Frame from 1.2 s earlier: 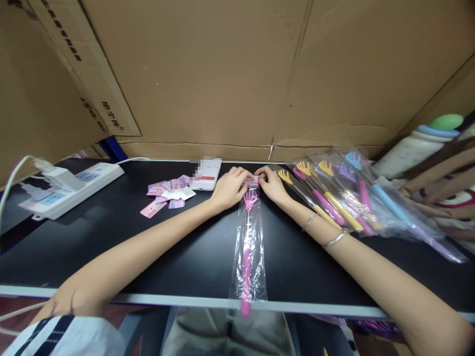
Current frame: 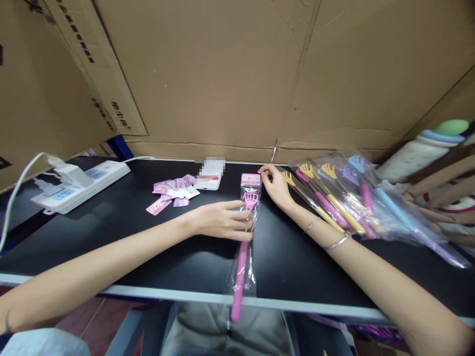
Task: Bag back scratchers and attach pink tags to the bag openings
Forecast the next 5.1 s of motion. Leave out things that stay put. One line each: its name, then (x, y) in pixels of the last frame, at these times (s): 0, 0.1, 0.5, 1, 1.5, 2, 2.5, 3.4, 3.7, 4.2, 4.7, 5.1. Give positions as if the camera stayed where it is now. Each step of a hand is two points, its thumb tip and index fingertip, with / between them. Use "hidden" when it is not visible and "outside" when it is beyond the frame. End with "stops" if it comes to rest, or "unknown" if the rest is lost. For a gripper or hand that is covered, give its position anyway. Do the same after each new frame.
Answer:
pink back scratcher in tagged clear bag: (244, 244) (233, 244) (146, 199) (114, 200) (114, 194) stops
yellow back scratcher in clear bag: (315, 206) (315, 206) (315, 206) (315, 206) (315, 206) (315, 206) (315, 206) (315, 207) (316, 207) (313, 209) (301, 220) (283, 222)
left hand: (244, 229)/(247, 236) (234, 228)/(238, 236) (146, 190)/(157, 192) (121, 192)/(128, 193) (116, 181)/(128, 180) (232, 194)/(236, 192) (244, 196)/(247, 195) stops
right hand: (263, 174)/(259, 174) (265, 173)/(262, 172) (267, 172)/(265, 171) (266, 169)/(268, 170) (263, 172)/(262, 173) (254, 186)/(249, 189) (252, 187)/(249, 192) (284, 170)/(284, 171) (293, 177)/(293, 178) (279, 185)/(288, 179) (273, 194)/(268, 187) (261, 190)/(257, 181)

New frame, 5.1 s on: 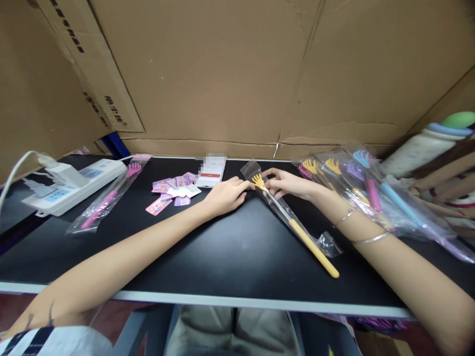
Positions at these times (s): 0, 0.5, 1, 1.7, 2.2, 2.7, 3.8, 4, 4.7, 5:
yellow back scratcher in clear bag: (289, 220) (258, 215) (262, 218) (262, 224) (260, 224) (260, 224) (260, 224) (260, 224) (259, 232) (258, 232)
pink-purple tag with white back: hidden hidden hidden hidden hidden hidden (252, 188) (252, 187) (259, 176) (258, 175)
left hand: (244, 193)/(251, 190) (242, 191)/(254, 179) (243, 192)/(252, 189) (244, 192)/(249, 193) (216, 169)/(221, 169) (182, 185)/(178, 176) (251, 195)/(254, 175) (248, 193)/(252, 174) (244, 191)/(248, 192) (245, 192)/(248, 192)
right hand: (265, 187)/(260, 178) (258, 179)/(263, 173) (262, 185)/(263, 180) (257, 185)/(264, 187) (257, 186)/(257, 187) (257, 185)/(256, 187) (256, 179)/(254, 180) (256, 179)/(256, 180) (265, 172)/(263, 167) (263, 173)/(266, 169)

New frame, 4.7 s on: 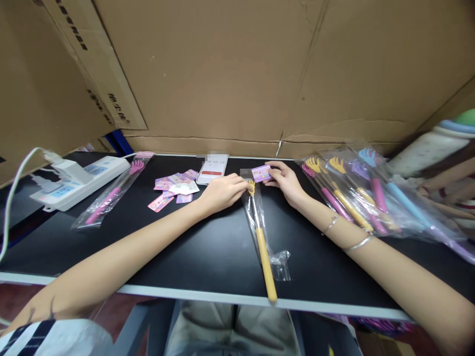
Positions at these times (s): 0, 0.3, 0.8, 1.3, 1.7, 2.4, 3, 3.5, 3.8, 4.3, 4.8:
pink-purple tag with white back: (261, 174) (260, 173) (258, 175) (254, 173) (251, 178) (262, 167) (260, 168) (261, 166) (258, 161) (255, 162) (254, 166)
left hand: (246, 189)/(250, 190) (247, 190)/(250, 191) (245, 187)/(251, 183) (249, 191)/(255, 166) (246, 183)/(254, 175) (244, 174)/(244, 171) (253, 165)/(252, 171) (249, 164)/(251, 169) (250, 165)/(252, 166) stops
right hand: (267, 170)/(266, 165) (265, 171)/(268, 168) (263, 172)/(268, 169) (251, 182)/(253, 168) (253, 179)/(257, 175) (265, 167)/(269, 171) (264, 168)/(268, 171) (265, 168)/(268, 168) (263, 161)/(265, 162) (261, 161)/(260, 161) (260, 161)/(254, 163)

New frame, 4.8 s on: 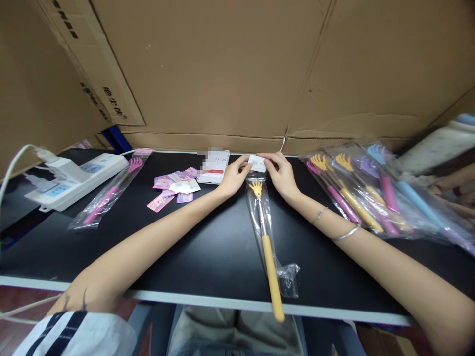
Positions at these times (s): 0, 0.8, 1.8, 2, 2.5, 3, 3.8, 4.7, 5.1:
pink-purple tag with white back: (257, 163) (255, 167) (255, 171) (255, 173) stops
right hand: (264, 159)/(257, 160) (260, 163)/(263, 165) (260, 163)/(261, 166) (260, 165)/(260, 165) (260, 168)/(259, 165) (262, 170)/(258, 165) (260, 168)/(258, 165) (263, 173)/(258, 169) (260, 172)/(257, 168)

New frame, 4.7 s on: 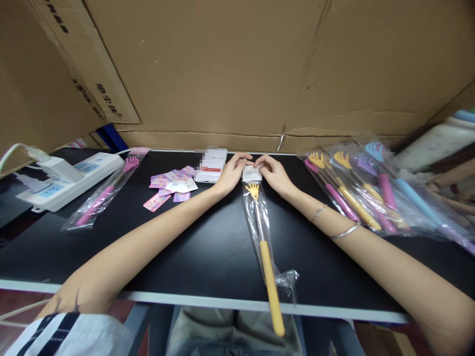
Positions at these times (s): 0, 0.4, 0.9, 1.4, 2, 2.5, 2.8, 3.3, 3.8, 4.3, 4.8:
yellow back scratcher in clear bag: (263, 243) (263, 243) (264, 244) (263, 241) (263, 241) (262, 240) (262, 240) (267, 241) (284, 250) (282, 247) (279, 238)
pink-purple tag with white back: (252, 174) (252, 174) (253, 172) (253, 170) (252, 170) (252, 170) (252, 170) (253, 171) (264, 166) (259, 168) (252, 165)
left hand: (246, 162)/(250, 159) (247, 169)/(251, 160) (248, 173)/(252, 161) (248, 173)/(252, 161) (248, 174)/(252, 162) (245, 175)/(251, 162) (245, 174)/(252, 162) (250, 159)/(253, 160) (259, 169)/(261, 166) (258, 171)/(256, 163) (252, 165)/(253, 161)
right hand: (261, 171)/(255, 167) (258, 170)/(255, 167) (261, 173)/(258, 163) (256, 176)/(255, 164) (255, 177)/(254, 166) (259, 176)/(255, 165) (261, 176)/(254, 166) (260, 173)/(261, 167) (257, 169)/(263, 164) (257, 161)/(262, 163) (256, 164)/(260, 166)

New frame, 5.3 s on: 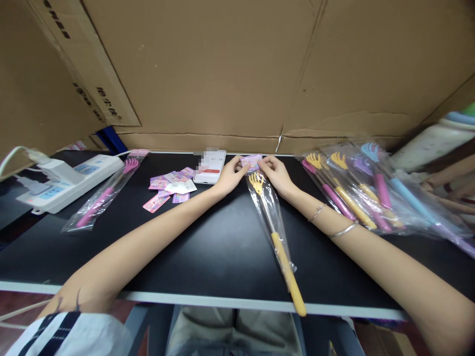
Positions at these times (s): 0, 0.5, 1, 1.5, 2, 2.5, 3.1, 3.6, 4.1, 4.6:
yellow back scratcher in clear bag: (275, 235) (246, 236) (248, 236) (249, 237) (248, 237) (251, 238) (251, 238) (261, 230) (266, 226) (263, 223)
pink-purple tag with white back: (252, 163) (250, 164) (252, 165) (251, 165) (251, 165) (251, 165) (251, 165) (260, 158) (264, 156) (268, 152)
left hand: (251, 165)/(248, 166) (251, 161)/(247, 165) (246, 161)/(249, 165) (245, 162)/(248, 166) (245, 162)/(247, 166) (245, 163)/(249, 165) (245, 162)/(248, 166) (255, 167)/(255, 170) (271, 192)/(255, 200) (270, 207)/(267, 197)
right hand: (256, 161)/(262, 167) (253, 163)/(260, 170) (255, 163)/(260, 170) (259, 167)/(260, 171) (257, 168)/(258, 171) (261, 166)/(261, 170) (259, 166)/(260, 170) (266, 156)/(267, 163) (271, 154)/(271, 163) (273, 152)/(272, 159)

